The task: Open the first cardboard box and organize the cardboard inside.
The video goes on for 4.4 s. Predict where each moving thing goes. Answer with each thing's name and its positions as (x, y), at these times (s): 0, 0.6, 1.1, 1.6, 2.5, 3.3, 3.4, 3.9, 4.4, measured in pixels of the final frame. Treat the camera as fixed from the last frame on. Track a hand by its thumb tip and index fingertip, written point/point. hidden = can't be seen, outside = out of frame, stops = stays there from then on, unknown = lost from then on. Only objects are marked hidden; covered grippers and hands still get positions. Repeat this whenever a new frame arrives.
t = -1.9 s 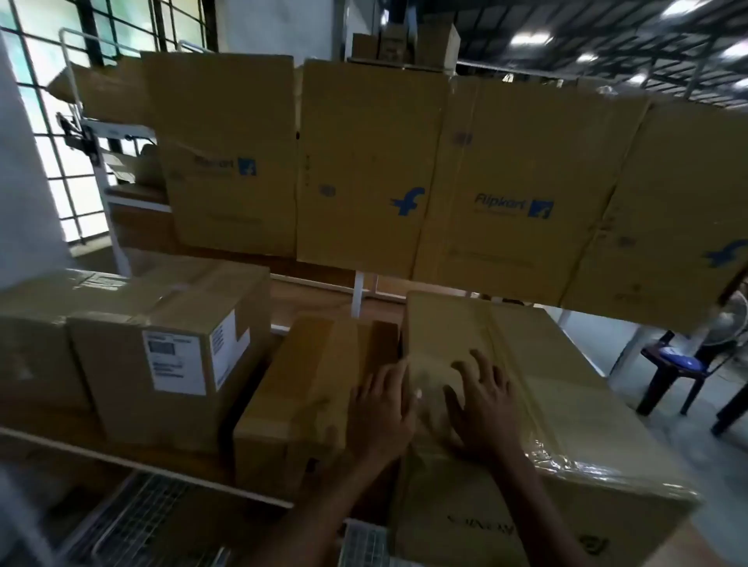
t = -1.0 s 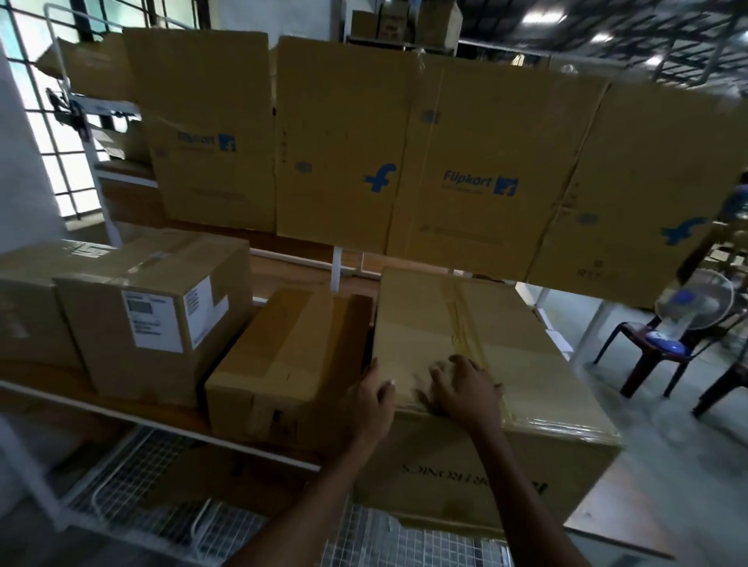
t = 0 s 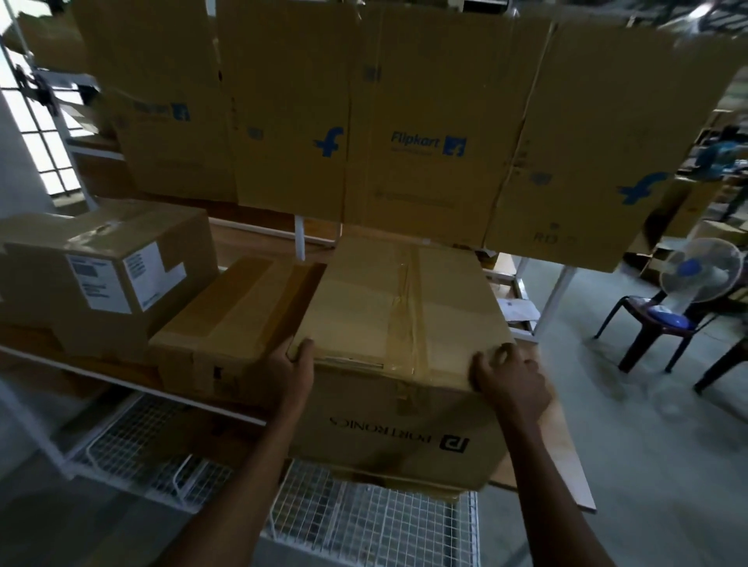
large Portronics cardboard box: (403, 357) (421, 352) (452, 351) (447, 348) (483, 363) (491, 389) (494, 391) (511, 404) (538, 409)
left hand: (310, 333)/(300, 333) (416, 281)/(383, 261) (446, 324)/(440, 308) (326, 363)/(324, 360) (403, 311)/(409, 310) (695, 414)/(628, 422) (690, 428)/(635, 427) (659, 467)/(635, 430) (667, 483)/(646, 448)
right hand: (478, 352)/(500, 353) (530, 355)/(532, 363) (479, 340)/(506, 289) (481, 334)/(510, 288) (565, 406)/(577, 376) (585, 524)/(586, 509) (590, 529)/(600, 524) (585, 533)/(610, 545) (600, 540)/(620, 554)

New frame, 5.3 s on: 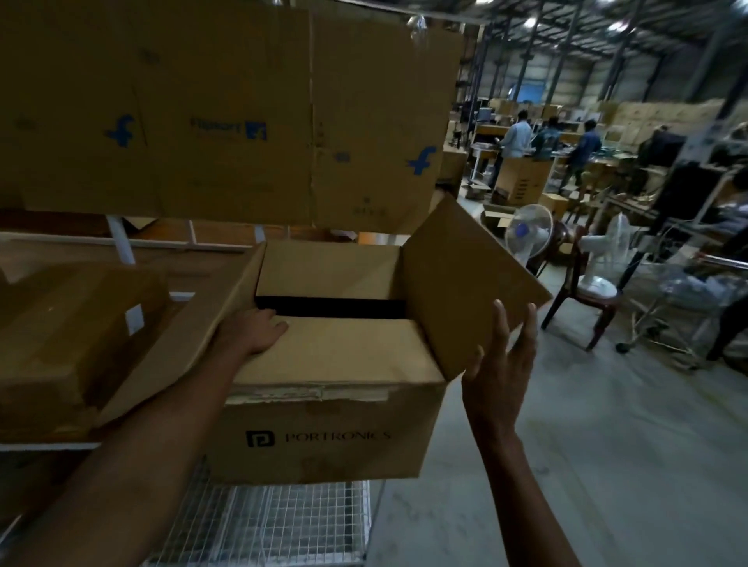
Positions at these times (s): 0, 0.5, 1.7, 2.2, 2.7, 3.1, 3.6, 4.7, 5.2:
large Portronics cardboard box: (333, 357) (319, 352) (336, 372) (327, 348) (334, 312) (334, 301) (346, 302) (342, 334) (350, 367)
left hand: (286, 320)/(272, 312) (260, 234)/(252, 252) (346, 395)/(335, 390) (315, 325)/(321, 322) (315, 269)/(312, 239) (297, 254)/(294, 217) (308, 254)/(307, 215) (344, 272)/(345, 237) (352, 350)/(341, 352)
right hand: (485, 351)/(503, 306) (455, 299)/(453, 283) (350, 384)/(347, 365) unknown

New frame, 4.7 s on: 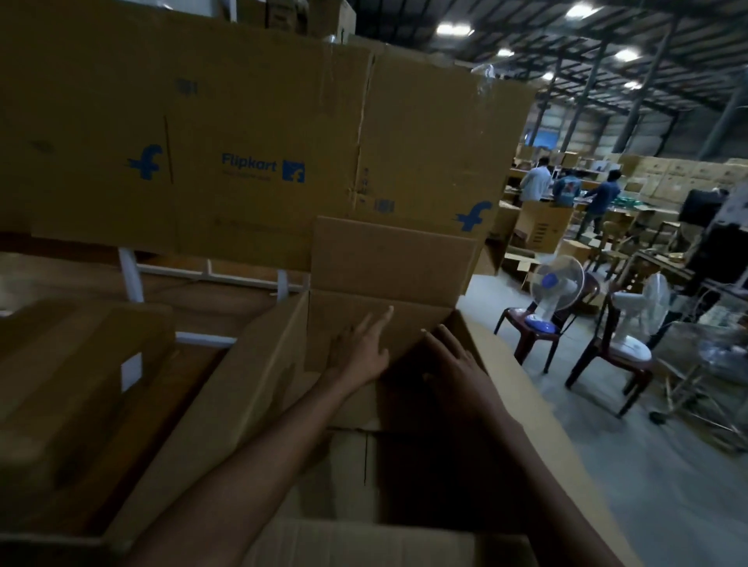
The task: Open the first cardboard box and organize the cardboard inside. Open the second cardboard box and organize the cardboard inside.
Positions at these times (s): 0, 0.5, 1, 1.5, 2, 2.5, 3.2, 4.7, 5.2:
large Portronics cardboard box: (380, 433) (379, 461) (381, 456) (387, 440) (390, 439) (397, 447) (333, 423) stops
orange-brown iced tea cardboard box: (64, 392) (64, 392) (64, 392) (64, 392) (64, 392) (64, 392) (64, 392) (87, 388) (82, 376)
left hand: (386, 350)/(391, 306) (406, 487)/(386, 478) (403, 549)/(379, 563) (430, 510)/(377, 507) (415, 488)/(375, 489) (301, 489)/(306, 463) outside outside outside
right hand: (425, 378)/(423, 330) (431, 500)/(432, 500) (451, 536)/(454, 537) (449, 500)/(448, 490) (452, 476)/(447, 481) (370, 471)/(373, 435) outside (30, 401)/(87, 385) (18, 395)/(66, 378)

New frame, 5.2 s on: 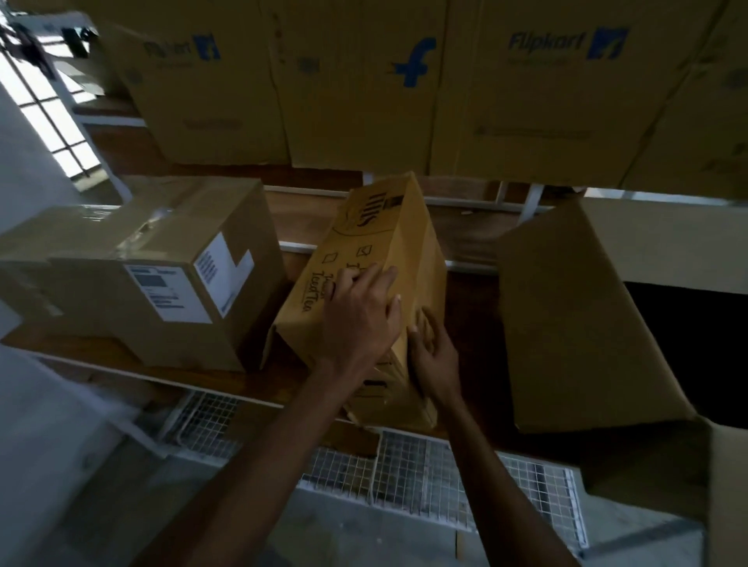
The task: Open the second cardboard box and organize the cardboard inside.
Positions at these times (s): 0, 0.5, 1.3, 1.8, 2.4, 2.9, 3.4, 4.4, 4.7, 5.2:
orange-brown iced tea cardboard box: (368, 298) (385, 307) (403, 309) (390, 308) (385, 339) (402, 343) (397, 353) (383, 364) (394, 329) outside
left hand: (396, 297)/(389, 268) (370, 302)/(354, 291) (348, 296)/(348, 304) (380, 268)/(384, 285) (481, 409)/(473, 366) (404, 325)/(393, 328) (345, 371)/(337, 380) (276, 376)/(284, 396) (266, 347)/(277, 380) (572, 246)/(594, 304)
right hand: (412, 322)/(423, 306) (391, 284)/(388, 266) (430, 298)/(423, 279) (460, 298)/(447, 282) (463, 355)/(460, 355) (503, 378)/(495, 396) (503, 375)/(502, 381) (492, 387)/(496, 393) (550, 354)/(562, 351) outside

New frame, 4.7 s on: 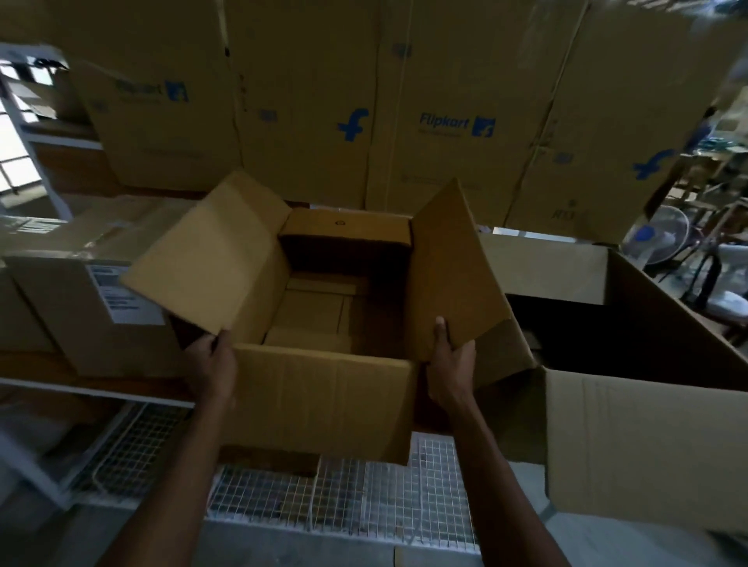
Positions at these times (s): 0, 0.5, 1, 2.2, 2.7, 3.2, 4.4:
orange-brown iced tea cardboard box: (333, 316) (433, 219) (548, 264) (513, 327) (511, 335) (512, 337) (505, 342)
left hand: (226, 328)/(234, 355) (428, 228)/(442, 261) (590, 279)/(606, 310) (585, 342)/(577, 350) (588, 341)/(565, 343) (612, 333)/(615, 285) (663, 363)/(624, 354)
right hand: (439, 318)/(447, 317) (741, 233)/(740, 227) outside outside outside (742, 351)/outside (688, 365)/(675, 338)

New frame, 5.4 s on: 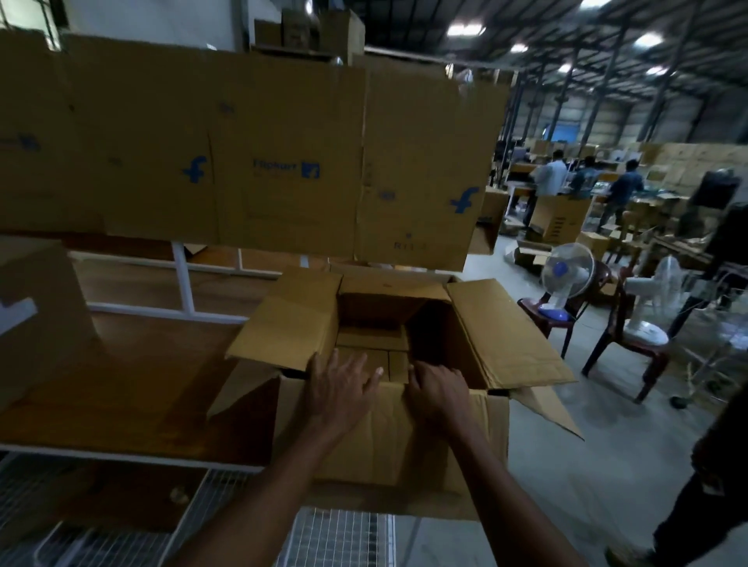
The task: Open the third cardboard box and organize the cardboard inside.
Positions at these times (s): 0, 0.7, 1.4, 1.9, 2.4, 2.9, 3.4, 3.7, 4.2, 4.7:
orange-brown iced tea cardboard box: (392, 362) (436, 322) stops
cardboard box with white shipping labels: (33, 313) (33, 313) (33, 313) (19, 339) (55, 331) (104, 345) (131, 362) (144, 367) (144, 367) (153, 347)
left hand: (380, 368)/(364, 353) (147, 384)/(140, 349) outside outside outside (31, 289)/(36, 269) (45, 313)/(53, 305) outside outside outside
right hand: (411, 370)/(411, 372) (144, 362)/(168, 325) outside outside outside unknown

